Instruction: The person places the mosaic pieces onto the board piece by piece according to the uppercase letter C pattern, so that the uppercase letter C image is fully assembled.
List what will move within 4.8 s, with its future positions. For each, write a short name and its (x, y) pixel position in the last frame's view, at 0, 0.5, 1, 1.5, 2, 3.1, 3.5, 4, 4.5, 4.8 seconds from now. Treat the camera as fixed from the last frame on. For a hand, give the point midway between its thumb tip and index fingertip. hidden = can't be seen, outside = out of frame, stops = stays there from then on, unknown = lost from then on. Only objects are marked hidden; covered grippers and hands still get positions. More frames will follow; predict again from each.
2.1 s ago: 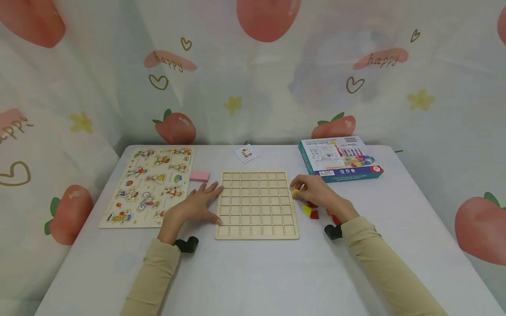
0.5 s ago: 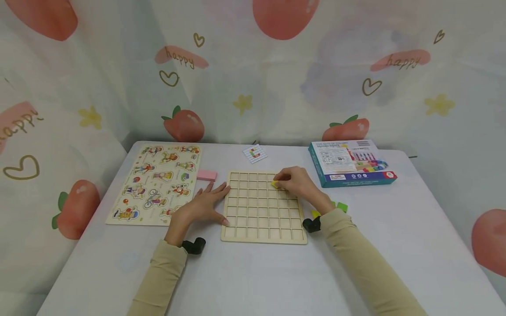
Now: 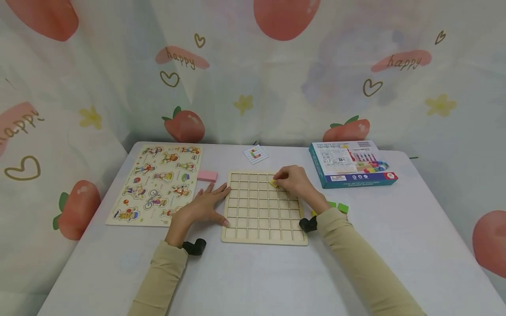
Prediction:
green square piece: hidden hidden hidden hidden hidden (330, 204) (331, 206) (330, 202) (321, 198) (321, 199)
right hand: (283, 181) (286, 184) (282, 183) (284, 183) (301, 190) (337, 203) (338, 206) (338, 200) (330, 196) (330, 197)

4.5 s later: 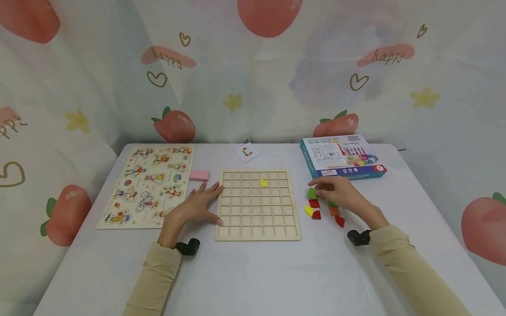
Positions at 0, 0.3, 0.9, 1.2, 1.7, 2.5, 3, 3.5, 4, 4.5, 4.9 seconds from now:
red square piece: (314, 204) (314, 204) (313, 202) (313, 203) (306, 198) (284, 186) (272, 182) (262, 182) (254, 181) stops
right hand: (321, 190) (321, 192) (323, 202) (320, 204) (313, 195) (293, 185) (282, 181) (272, 180) (264, 180) (266, 181) (274, 179)

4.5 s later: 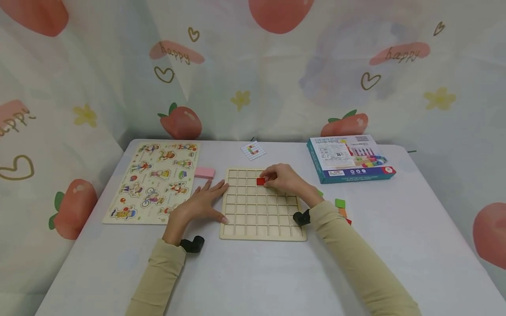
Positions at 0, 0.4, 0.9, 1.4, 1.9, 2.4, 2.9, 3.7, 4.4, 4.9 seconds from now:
yellow quarter-circle piece: (313, 212) (313, 212) (313, 212) (313, 212) (313, 211) (311, 210) (308, 209) (286, 196) (267, 182) (256, 179)
right hand: (272, 180) (280, 179) (295, 186) (311, 198) (321, 210) (321, 211) (316, 209) (295, 192) (278, 181) (267, 177)

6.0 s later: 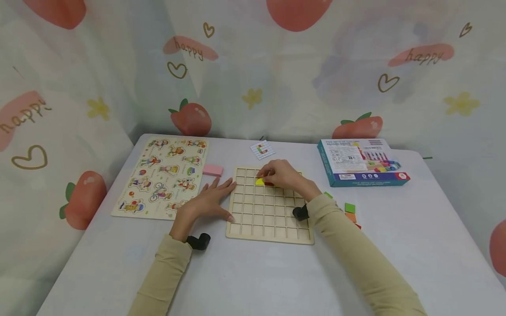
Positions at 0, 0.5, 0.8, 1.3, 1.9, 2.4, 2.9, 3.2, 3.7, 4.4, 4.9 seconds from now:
green square piece: hidden hidden hidden hidden (326, 196) (324, 196) (323, 199) (321, 199) (309, 195) (284, 189) (272, 187)
right hand: (270, 177) (287, 179) (298, 184) (322, 192) (336, 196) (333, 198) (331, 199) (328, 198) (317, 190) (296, 187) (283, 186)

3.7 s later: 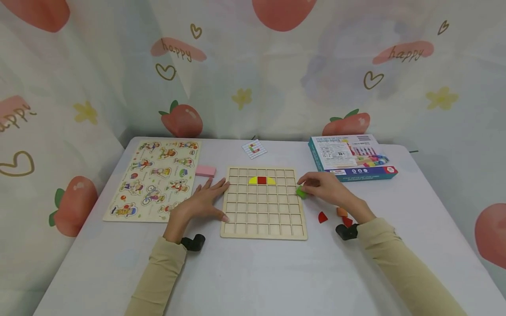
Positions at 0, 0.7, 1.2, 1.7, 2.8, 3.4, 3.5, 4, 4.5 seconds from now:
green square piece: (301, 192) (277, 187) (264, 186) (255, 187) stops
right hand: (309, 187) (288, 184) (275, 184) (265, 185) (273, 189) (308, 189) (315, 188) (341, 187) (354, 196)

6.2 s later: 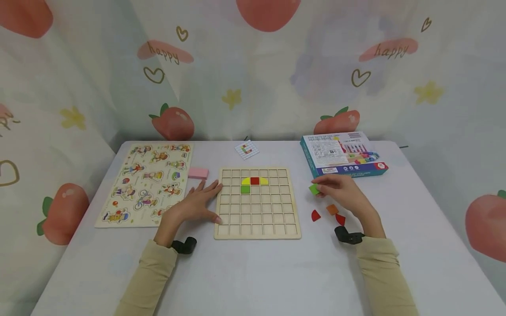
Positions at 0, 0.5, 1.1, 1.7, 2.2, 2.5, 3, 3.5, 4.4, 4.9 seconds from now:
green square piece: (315, 190) (293, 188) (265, 195) (248, 198) stops
right hand: (323, 184) (304, 184) (277, 193) (258, 198) (255, 199) (256, 199) (270, 198) (297, 205) (322, 215) (320, 214)

